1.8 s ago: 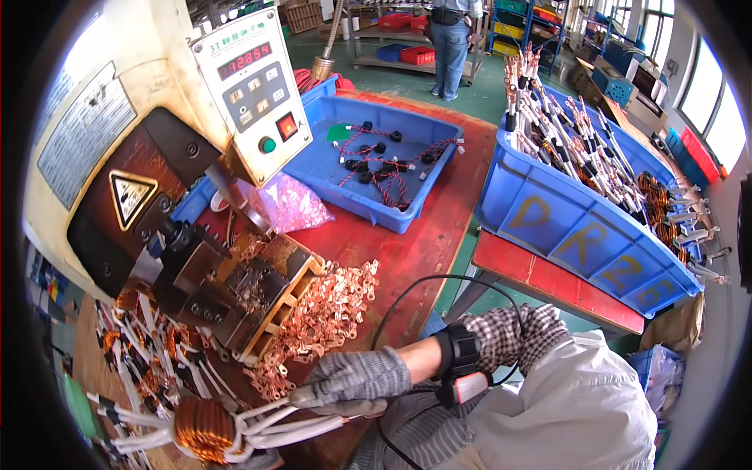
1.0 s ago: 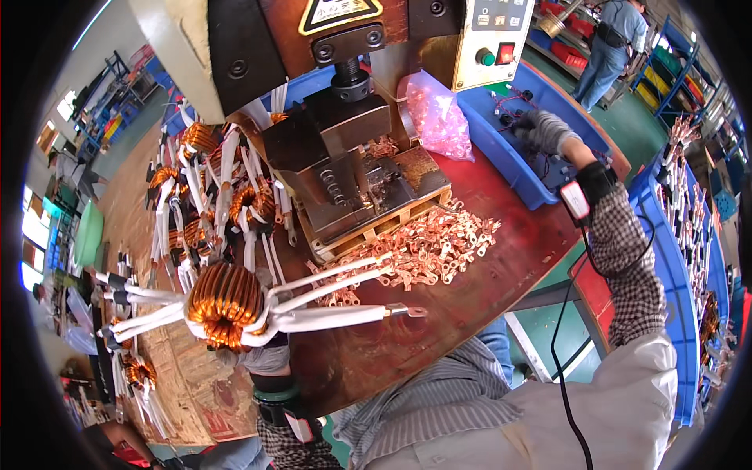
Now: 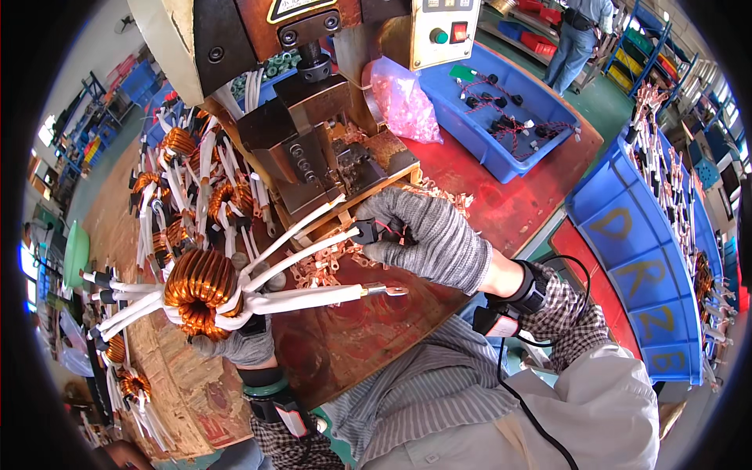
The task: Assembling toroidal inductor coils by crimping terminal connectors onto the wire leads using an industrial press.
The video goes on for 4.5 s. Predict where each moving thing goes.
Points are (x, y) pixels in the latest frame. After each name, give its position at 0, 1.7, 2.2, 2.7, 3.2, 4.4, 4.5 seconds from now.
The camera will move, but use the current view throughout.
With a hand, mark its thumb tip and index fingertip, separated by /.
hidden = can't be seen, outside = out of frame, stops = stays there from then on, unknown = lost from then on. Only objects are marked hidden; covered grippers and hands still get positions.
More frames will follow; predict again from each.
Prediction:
copper toroidal coil with white leads: (202, 293) (205, 285) (206, 286) (211, 284) (221, 284) (227, 311) (229, 312)
black ring sensor with red twisted wire: (365, 231) (367, 236) (370, 241) (365, 247) (380, 243) (280, 341) (287, 340)
left hand: (199, 357)/(206, 263) (189, 341)/(205, 259) (189, 340)/(196, 267) (205, 359)/(192, 269) (201, 346)/(197, 274) (271, 249)/(305, 212) (343, 192)/(374, 164)
right hand: (375, 250)/(369, 222) (382, 250)/(369, 219) (385, 253)/(369, 224) (385, 258)/(368, 232) (395, 251)/(393, 226) (251, 272)/(254, 258) (249, 281)/(250, 270)

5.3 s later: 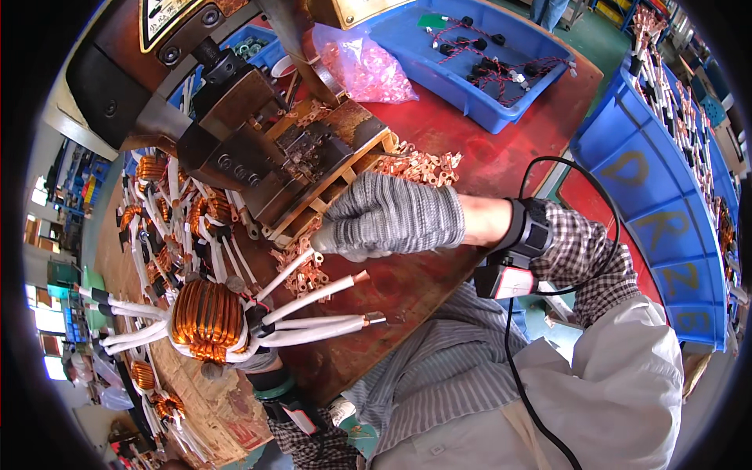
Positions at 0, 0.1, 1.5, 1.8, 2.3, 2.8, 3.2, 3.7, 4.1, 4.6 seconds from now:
copper toroidal coil with white leads: (208, 320) (199, 327) (190, 337) (200, 327) (201, 324) (204, 318) (196, 312) (191, 290) stops
black ring sensor with red twisted wire: (259, 321) (250, 335) (242, 344) (249, 328) (250, 323) (253, 317) (247, 297) (231, 275) stops
copper ring terminal lug: hidden hidden hidden (322, 235) (315, 224) (310, 213) (297, 175) (290, 166) (288, 166) (280, 183)
left hand: (215, 310)/(195, 288) (197, 344)/(194, 303) (245, 346)/(199, 314) (307, 333)/(253, 293) (204, 369)/(185, 301) (205, 369)/(187, 296) (174, 321)/(180, 285) (175, 336)/(191, 270) stops
right hand: (334, 236)/(353, 246) (366, 206)/(344, 190) (390, 241)/(369, 241) (344, 221)/(341, 218) (334, 223)/(312, 219) (325, 206)/(308, 208) (308, 166)/(302, 157) (297, 156)/(294, 150) (296, 155)/(294, 149) (311, 114)/(313, 110)

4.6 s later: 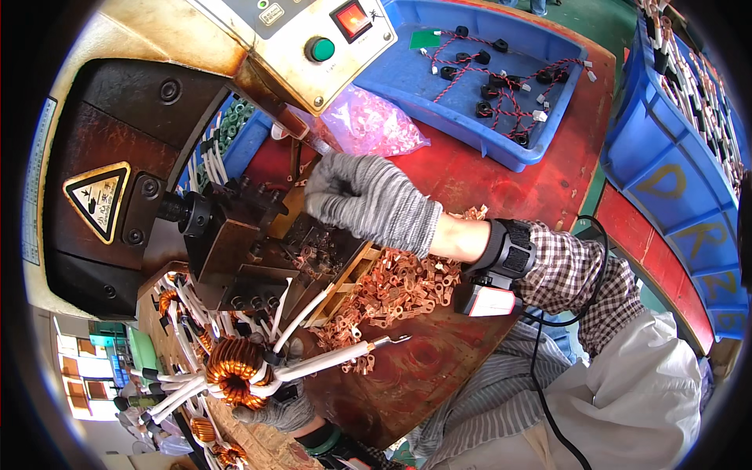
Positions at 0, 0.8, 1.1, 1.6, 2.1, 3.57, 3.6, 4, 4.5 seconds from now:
copper toroidal coil with white leads: (239, 371) (226, 369) (239, 367) (220, 391) (228, 376) (241, 367) (240, 366) stops
black ring sensor with red twisted wire: (273, 355) (263, 365) (269, 377) (252, 387) (258, 369) (266, 339) (265, 339) (257, 336) (256, 336)
copper ring terminal lug: (303, 258) hidden hidden (364, 413) (375, 386) hidden hidden hidden hidden
copper ring terminal lug: hidden hidden hidden hidden (333, 320) (314, 274) (312, 272) (305, 263) (300, 261)
left hand: (233, 415)/(234, 351) (216, 426)/(223, 353) (238, 421)/(239, 379) (241, 431)/(214, 386) (228, 421)/(217, 377) (243, 411)/(234, 355) (242, 409)/(235, 353) (237, 400)/(226, 355) (234, 396)/(227, 354)
right hand: (310, 209)/(312, 201) (337, 355)/(325, 334) (343, 354)/(346, 337) (393, 319)/(388, 309) (356, 324)/(348, 312) (325, 268)/(318, 258) (321, 265)/(316, 255) (308, 255)/(303, 248) (307, 252)/(302, 245)

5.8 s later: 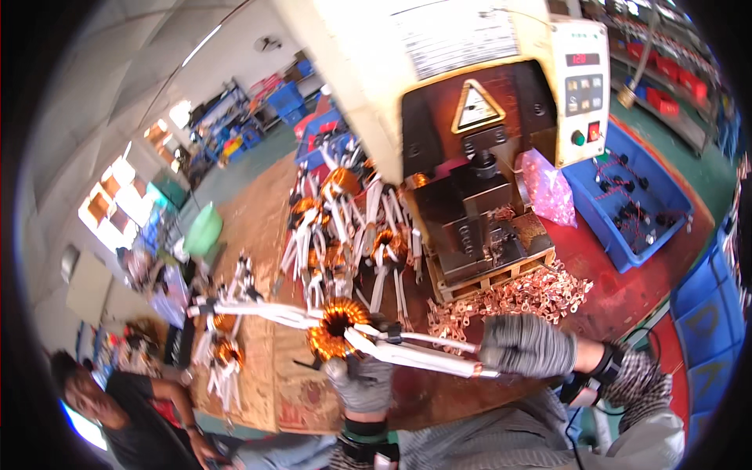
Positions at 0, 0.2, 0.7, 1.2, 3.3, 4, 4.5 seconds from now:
copper toroidal coil with white leads: (338, 328) (340, 331) (248, 301) (314, 204) stops
copper toroidal coil with white leads: (223, 320) (223, 320) (223, 320) (227, 306) (271, 293) (361, 343) (377, 311)
black ring sensor with red twisted wire: (391, 334) (399, 350) hidden hidden hidden hidden hidden
left hand: (333, 366)/(350, 311) (319, 368)/(344, 320) (265, 299)/(268, 294) (228, 301)/(216, 294) (318, 344)/(318, 314) (374, 325)/(322, 332) (410, 289)/(379, 315)
right hand: (494, 355)/(487, 353) (499, 379)/(491, 374) (576, 325)/(577, 327) (577, 326)/(577, 324) (390, 367)/(392, 321) (493, 367)/(489, 377) (656, 215)/(644, 222)

